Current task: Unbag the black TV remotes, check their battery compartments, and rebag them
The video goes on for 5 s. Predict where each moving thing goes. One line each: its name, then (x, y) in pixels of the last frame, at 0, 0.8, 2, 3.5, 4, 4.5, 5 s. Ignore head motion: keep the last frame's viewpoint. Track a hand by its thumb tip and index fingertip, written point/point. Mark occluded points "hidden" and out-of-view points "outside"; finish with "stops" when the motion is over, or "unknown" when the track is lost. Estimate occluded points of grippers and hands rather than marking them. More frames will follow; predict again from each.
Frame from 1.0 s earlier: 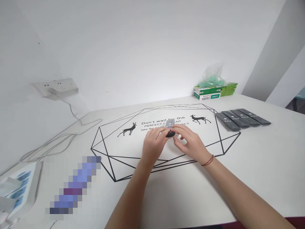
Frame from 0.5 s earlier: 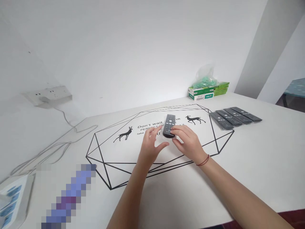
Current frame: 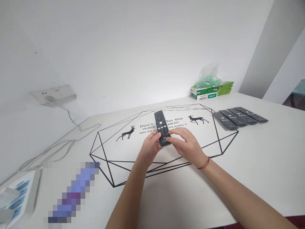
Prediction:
black TV remote: (163, 128) (160, 126) (219, 117) (215, 120) stops
clear plastic sleeve: (163, 128) (160, 126) (219, 117) (215, 120) stops
left hand: (161, 132)/(164, 132) (167, 133)/(164, 130) (220, 117)/(216, 120) (173, 136)/(168, 126) (175, 142)/(165, 135) (164, 133)/(169, 130) (166, 132)/(170, 133)
right hand: (176, 139)/(166, 141) (171, 136)/(165, 131) (194, 129)/(189, 130) (168, 131)/(167, 126) (169, 133)/(167, 128) (166, 137)/(159, 140) (185, 124)/(182, 125)

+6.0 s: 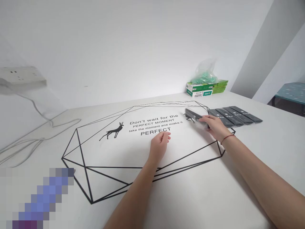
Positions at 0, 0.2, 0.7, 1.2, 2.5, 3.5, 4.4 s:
black TV remote: (197, 118) (174, 124) (160, 126) (153, 131) (152, 156) (160, 145) (157, 146)
clear plastic sleeve: (197, 120) (174, 126) (161, 127) (150, 127) (89, 164) (82, 169) (82, 169)
left hand: (166, 134)/(171, 136) (167, 131)/(173, 130) (163, 128)/(166, 129) (150, 121)/(152, 119) (118, 149)/(120, 145) (149, 139)/(166, 146) (153, 143)/(167, 142)
right hand: (200, 121)/(199, 120) (182, 128)/(180, 126) (170, 142)/(171, 128) (159, 146)/(154, 147) (152, 165)/(155, 170) (167, 143)/(159, 159) (159, 152)/(156, 160)

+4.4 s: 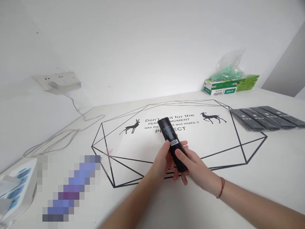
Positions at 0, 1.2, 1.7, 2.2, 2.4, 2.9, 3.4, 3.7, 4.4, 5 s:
black TV remote: (173, 142) (148, 128) (129, 138) (127, 138) (126, 138) (124, 144) (124, 142) (124, 143) (122, 145) (122, 145)
black TV remote: (246, 120) (246, 120) (246, 120) (246, 120) (246, 120) (246, 120) (246, 120) (246, 120) (246, 120) (219, 119)
clear plastic sleeve: (246, 120) (246, 120) (246, 120) (246, 120) (246, 120) (246, 120) (246, 120) (246, 120) (246, 120) (220, 119)
black battery cover: (180, 160) (172, 152) (172, 154) (170, 160) (169, 164) (162, 179) (123, 175) (119, 174) (114, 169) (114, 169)
left hand: (169, 139)/(183, 140) (146, 128)/(152, 129) (128, 138)/(128, 137) (129, 141)/(126, 137) (127, 141)/(125, 138) (113, 137)/(115, 136) (127, 146)/(126, 139) (126, 146)/(126, 139) (142, 133)/(141, 130) (189, 140)/(192, 137)
right hand: (175, 148)/(171, 156) (172, 150)/(170, 156) (173, 151)/(171, 158) (170, 159)/(168, 160) (170, 167)/(165, 156) (169, 187)/(164, 181) (126, 190)/(122, 179) (117, 192)/(115, 174) (203, 137)/(201, 132) (221, 127)/(225, 123)

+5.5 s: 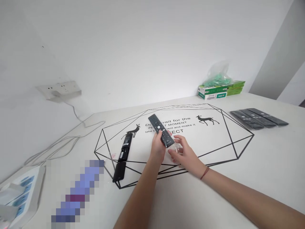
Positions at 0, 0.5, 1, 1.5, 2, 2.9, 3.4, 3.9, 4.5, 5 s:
black TV remote: (161, 130) (167, 127) (173, 130) (167, 147) (168, 147) (172, 140) (177, 138) (174, 141) (174, 141) (166, 134)
clear plastic sleeve: (163, 134) (168, 129) (172, 127) (135, 116) (105, 152) (116, 155) stops
black battery cover: hidden hidden hidden hidden hidden hidden hidden (180, 156) (179, 157) (169, 154)
left hand: (161, 130)/(166, 130) (166, 127)/(171, 126) (173, 129)/(174, 123) (136, 119)/(137, 112) (110, 142)/(105, 139) (165, 135)/(172, 140) (173, 134)/(176, 132) (166, 134)/(179, 137) (168, 133)/(180, 137) (160, 129)/(171, 133)
right hand: (169, 150)/(172, 138) (171, 151)/(172, 152) (173, 152)/(172, 150) (170, 163)/(172, 164) (171, 161)/(172, 163) (174, 151)/(171, 154) (181, 138)/(173, 149) (173, 148)/(172, 147) (173, 148)/(171, 155) (171, 153)/(165, 153)

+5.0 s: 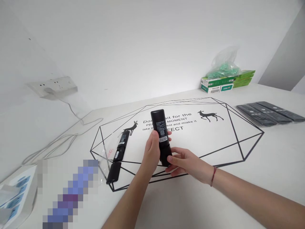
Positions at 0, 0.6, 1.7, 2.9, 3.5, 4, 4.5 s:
black TV remote: (162, 135) (144, 145) (132, 141) (127, 145) stops
black battery cover: (166, 156) (166, 158) (168, 165) (131, 177) (124, 171) stops
left hand: (154, 129)/(169, 133) (148, 139)/(142, 136) (134, 139)/(132, 136) (117, 134)/(119, 135) (121, 133)/(123, 134) (144, 133)/(145, 133) (170, 142)/(171, 143)
right hand: (167, 157)/(162, 155) (168, 157)/(163, 155) (169, 167)/(170, 164) (136, 189)/(130, 178) (126, 193)/(125, 172) (243, 120)/(254, 113) (248, 121)/(261, 117)

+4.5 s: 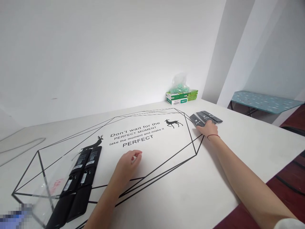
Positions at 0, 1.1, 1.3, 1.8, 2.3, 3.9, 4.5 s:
black TV remote: (198, 121) (117, 147) (123, 147) (127, 165) (126, 173) (129, 171) (140, 155)
clear plastic sleeve: (198, 121) (120, 152) (122, 148) (107, 146) hidden (50, 188) (48, 195)
left hand: (140, 154)/(142, 155) (113, 145)/(125, 140) (117, 144)/(128, 139) (106, 143)/(111, 137) unknown
right hand: (198, 126)/(204, 123) (133, 167)/(137, 173) (139, 165)/(140, 168) (137, 182)/(136, 178) (137, 186)/(136, 183) (140, 181)/(134, 181) (146, 154)/(141, 167)

